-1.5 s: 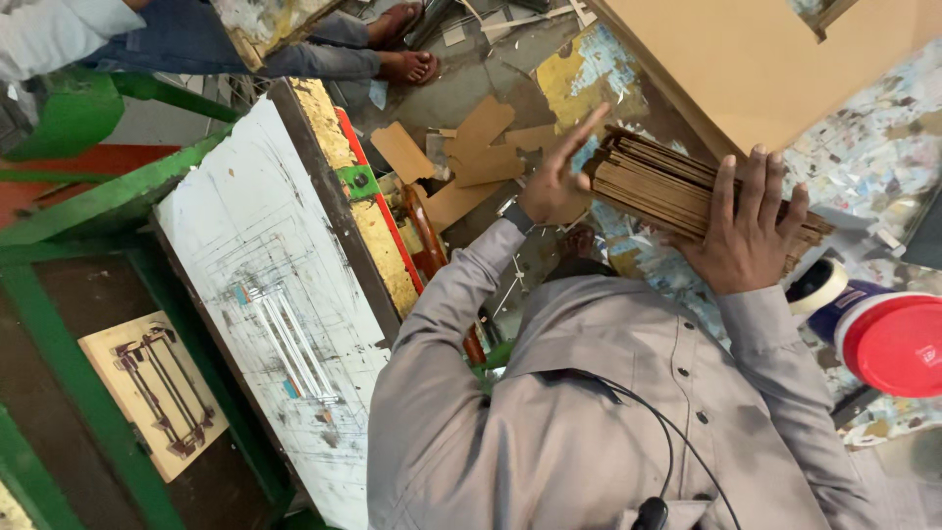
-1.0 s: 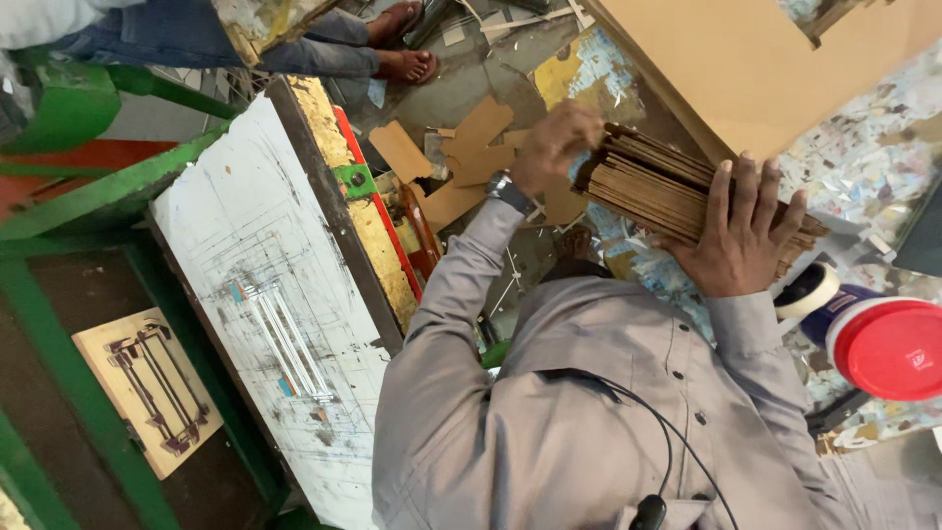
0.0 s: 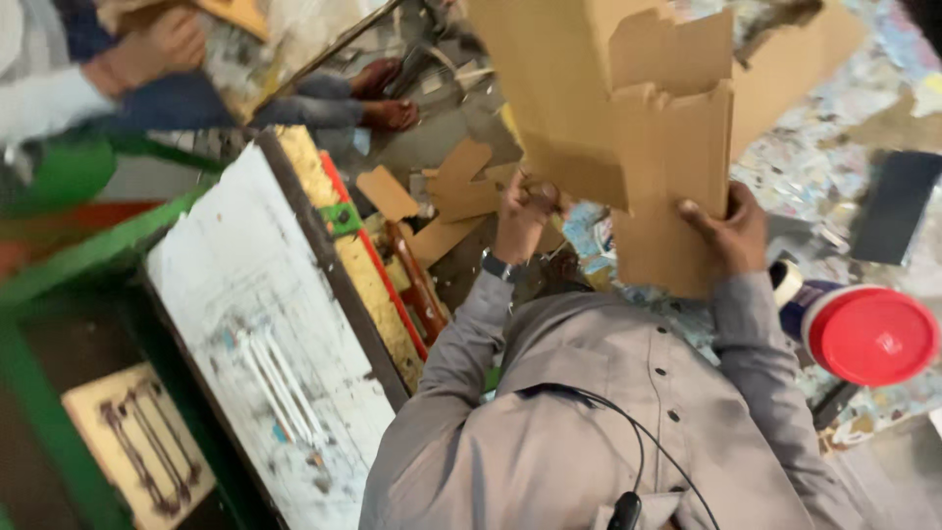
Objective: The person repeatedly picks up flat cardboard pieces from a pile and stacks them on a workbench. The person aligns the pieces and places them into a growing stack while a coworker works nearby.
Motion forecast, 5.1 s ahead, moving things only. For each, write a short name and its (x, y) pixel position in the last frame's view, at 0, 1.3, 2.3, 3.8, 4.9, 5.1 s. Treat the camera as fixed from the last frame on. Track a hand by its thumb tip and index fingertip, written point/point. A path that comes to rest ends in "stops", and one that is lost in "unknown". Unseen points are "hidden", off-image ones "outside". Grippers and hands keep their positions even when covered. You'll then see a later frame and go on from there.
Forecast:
stack of narrow brown cardboard blanks: (673, 184) (686, 181) (685, 223) (652, 226) (681, 162) (684, 180)
single brown cardboard blank: (552, 88) (580, 151) hidden hidden hidden hidden
left hand: (547, 198)/(544, 172) (642, 241)/(633, 209) (675, 106)/(664, 106) (539, 161)/(550, 146) (590, 206)/(576, 192) (601, 223)/(587, 215)
right hand: (686, 210)/(705, 188) (707, 202)/(702, 188) (711, 203)/(694, 190) (645, 254)/(684, 188) (698, 203)/(706, 191) (706, 206)/(704, 189)

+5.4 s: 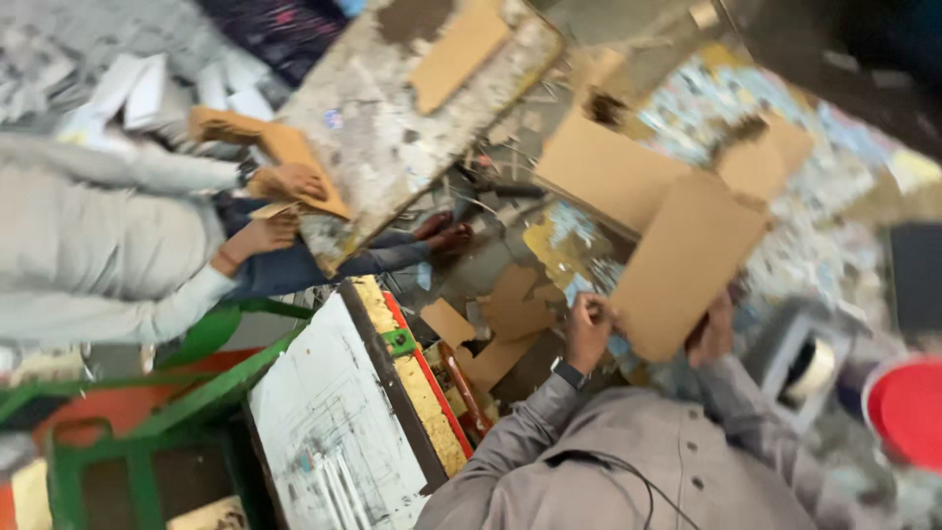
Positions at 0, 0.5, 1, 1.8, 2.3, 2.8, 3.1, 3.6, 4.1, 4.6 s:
stack of narrow brown cardboard blanks: (687, 265) (678, 267) (666, 272) (662, 272) (656, 275) (655, 271) (656, 263) (627, 251) (614, 294) (637, 287)
left hand: (611, 307)/(601, 304) (610, 305)/(597, 298) (602, 293)/(595, 267) (595, 294)/(597, 267) (598, 291)/(599, 267) (600, 294)/(601, 264) (597, 287)/(593, 261) (588, 291)/(528, 249) (579, 312)/(538, 240) (588, 310)/(559, 239)
right hand: (716, 288)/(699, 268) (698, 293)/(696, 276) (675, 290)/(687, 274) (690, 288)/(684, 274) (697, 281)/(679, 267) (697, 283)/(675, 268) (688, 280)/(673, 266) (647, 293)/(678, 256) (633, 331)/(636, 270) (712, 298)/(745, 264)

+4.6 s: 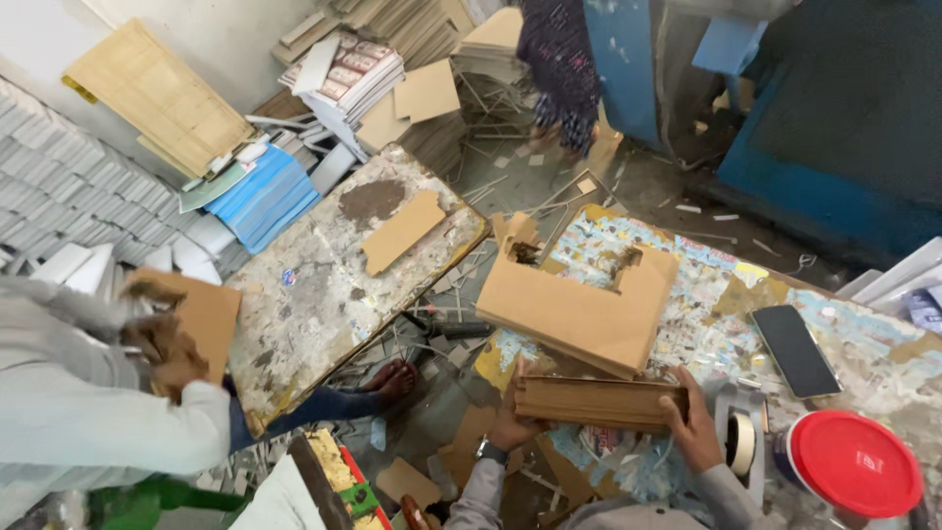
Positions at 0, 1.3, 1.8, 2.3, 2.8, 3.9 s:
stack of narrow brown cardboard blanks: (599, 402) (598, 410) (599, 408) (604, 407) (623, 411) (604, 416)
single brown cardboard blank: hidden hidden hidden (472, 324) (498, 342) (585, 439)
left hand: (560, 431)/(523, 363) (522, 374)/(531, 367) (529, 374)/(530, 367) (432, 368)/(426, 365) (546, 422)/(540, 411) (683, 453)/(687, 455)
right hand: (664, 403)/(682, 371) (665, 395)/(672, 374) (667, 400)/(670, 378) (667, 398)/(670, 385) (677, 393)/(676, 391) (659, 421)/(672, 399)

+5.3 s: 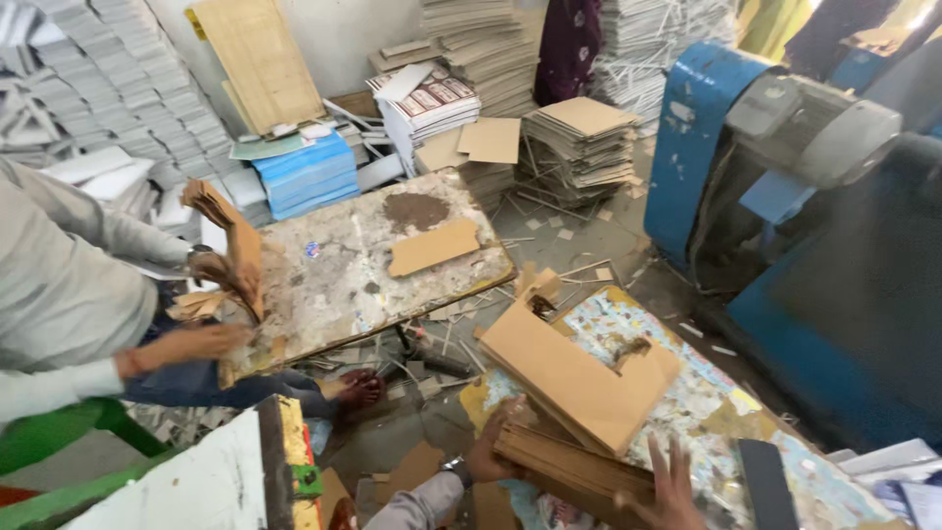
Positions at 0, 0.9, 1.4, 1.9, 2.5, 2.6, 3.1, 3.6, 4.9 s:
stack of narrow brown cardboard blanks: (581, 474) (582, 453) (576, 467) stops
right hand: (609, 493)/(647, 422) (643, 462)/(670, 442) (646, 459)/(670, 441) (642, 454)/(656, 429) (621, 495)/(664, 446) (623, 499)/(660, 449) (625, 502)/(659, 457) (631, 490)/(659, 460) (658, 475)/(663, 453)

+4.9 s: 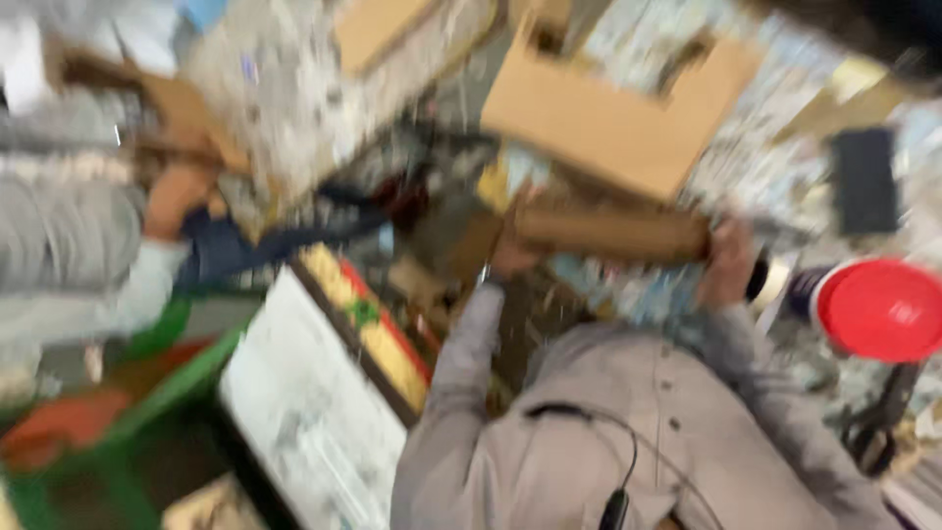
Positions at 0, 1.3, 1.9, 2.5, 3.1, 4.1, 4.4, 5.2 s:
left hand: (555, 251)/(531, 194) (569, 250)/(545, 190) (570, 267)/(532, 192) (575, 263)/(540, 178) (574, 265)/(538, 178) (574, 256)/(539, 181) (561, 264)/(527, 190) (566, 195)/(583, 182)
right hand: (715, 230)/(724, 201) (624, 270)/(670, 193) (623, 282)/(644, 209) (640, 282)/(647, 210) (635, 285)/(642, 207) (625, 275)/(632, 203) (616, 278)/(632, 201) (656, 263)/(648, 216)

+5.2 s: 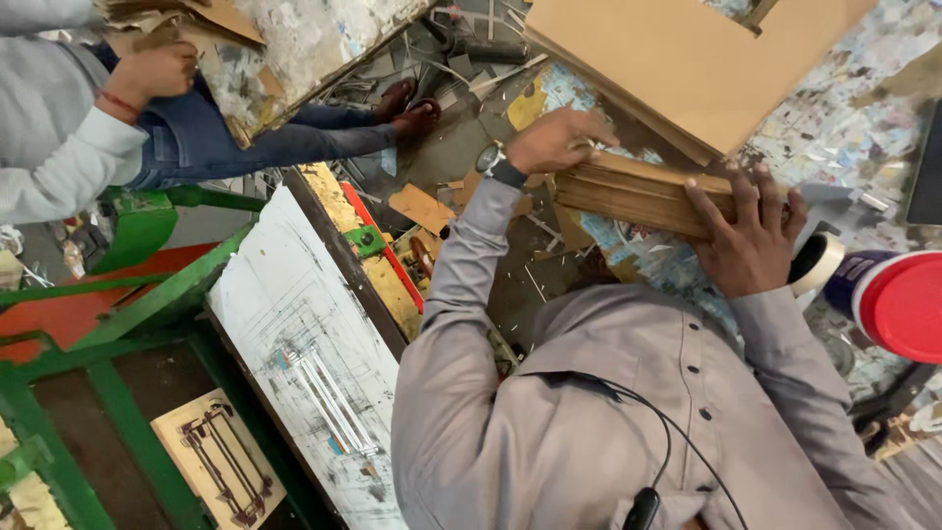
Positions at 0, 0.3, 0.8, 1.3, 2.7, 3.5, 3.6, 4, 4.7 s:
stack of narrow brown cardboard blanks: (662, 199) (663, 207) (659, 206) (690, 201) (658, 202) (693, 197) (685, 205) (643, 203) (630, 187)
left hand: (596, 157)/(617, 143) (604, 154)/(618, 137) (589, 221)/(585, 156) (688, 234)/(753, 154) (631, 223)/(637, 203) (629, 237)/(627, 177) (628, 223)/(628, 161) (595, 216)/(629, 162) (563, 213)/(545, 142)
right hand: (693, 243)/(693, 191) (693, 251)/(694, 198) (699, 243)/(713, 194) (667, 236)/(724, 180) (658, 232)/(707, 187) (686, 238)/(730, 181) (755, 265)/(836, 200) (678, 218)/(725, 175) (660, 241)/(744, 175)

